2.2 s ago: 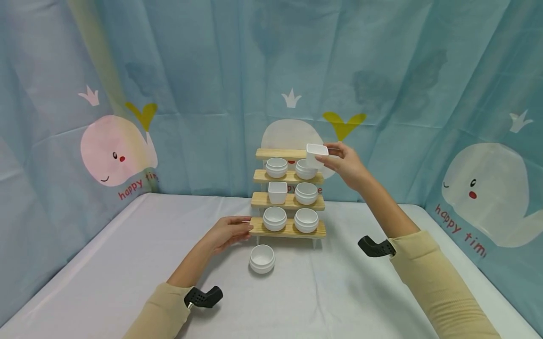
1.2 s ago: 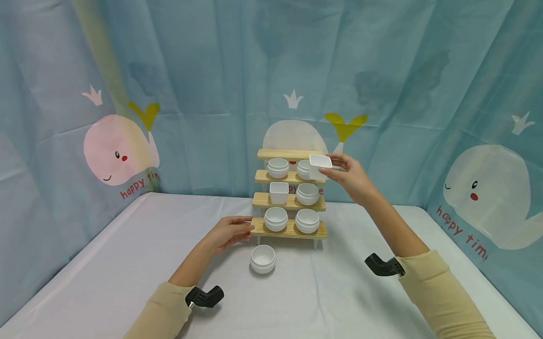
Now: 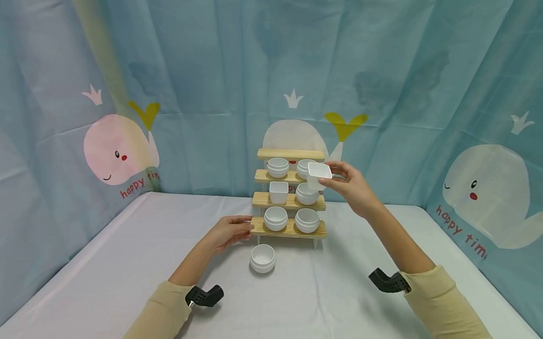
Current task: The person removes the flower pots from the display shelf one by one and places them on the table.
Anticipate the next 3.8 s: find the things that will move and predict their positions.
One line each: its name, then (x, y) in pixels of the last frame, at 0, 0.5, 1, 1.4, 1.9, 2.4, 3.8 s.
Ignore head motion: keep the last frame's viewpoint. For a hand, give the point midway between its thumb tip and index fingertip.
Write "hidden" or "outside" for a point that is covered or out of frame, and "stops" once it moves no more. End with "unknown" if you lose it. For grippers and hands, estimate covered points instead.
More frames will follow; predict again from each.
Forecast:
white square flower pot: (318, 176) (318, 182) (317, 189) (318, 195) (319, 203) (316, 210) (304, 229)
right hand: (319, 172) (318, 179) (316, 187) (318, 193) (319, 202) (315, 209) (303, 229)

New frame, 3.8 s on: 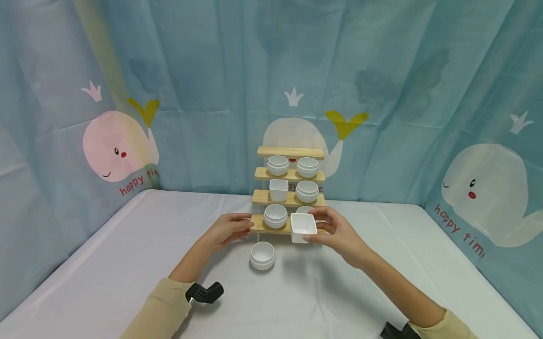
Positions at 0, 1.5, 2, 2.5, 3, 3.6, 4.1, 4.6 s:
white square flower pot: (304, 227) (294, 248) (292, 251) (292, 253) stops
right hand: (303, 227) (291, 250) (289, 253) (289, 255) (288, 257) (289, 255) (290, 250) (292, 243)

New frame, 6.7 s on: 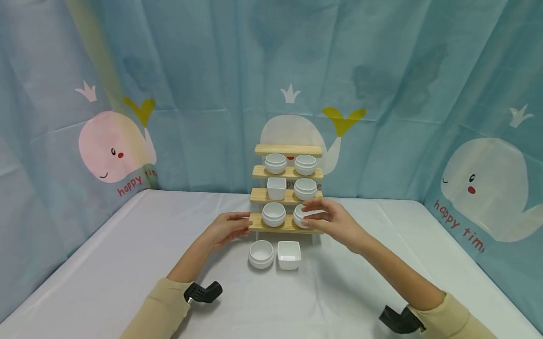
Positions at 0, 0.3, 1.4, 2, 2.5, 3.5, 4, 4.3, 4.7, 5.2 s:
right hand: (298, 216) (298, 212) (294, 196) (289, 184) (286, 176) (278, 164) (276, 163) (274, 162) stops

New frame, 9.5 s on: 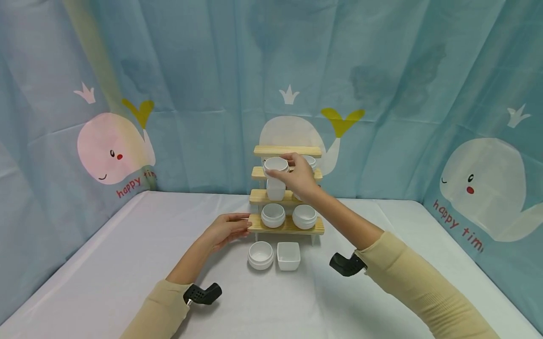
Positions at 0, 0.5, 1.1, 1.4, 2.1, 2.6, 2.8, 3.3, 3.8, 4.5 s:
white round flower pot: (276, 169) (279, 175) (283, 180) (285, 183) (293, 188) (296, 195) (297, 198) (300, 201) (303, 205) (309, 212)
right hand: (268, 163) (271, 170) (276, 174) (278, 179) (285, 183) (289, 191) (290, 194) (293, 197) (296, 201) (302, 209)

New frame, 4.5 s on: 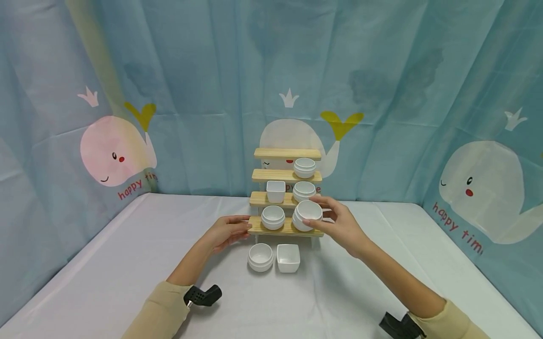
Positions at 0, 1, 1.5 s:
white round flower pot: (309, 214) (315, 225) (317, 231)
right hand: (302, 210) (308, 222) (311, 228)

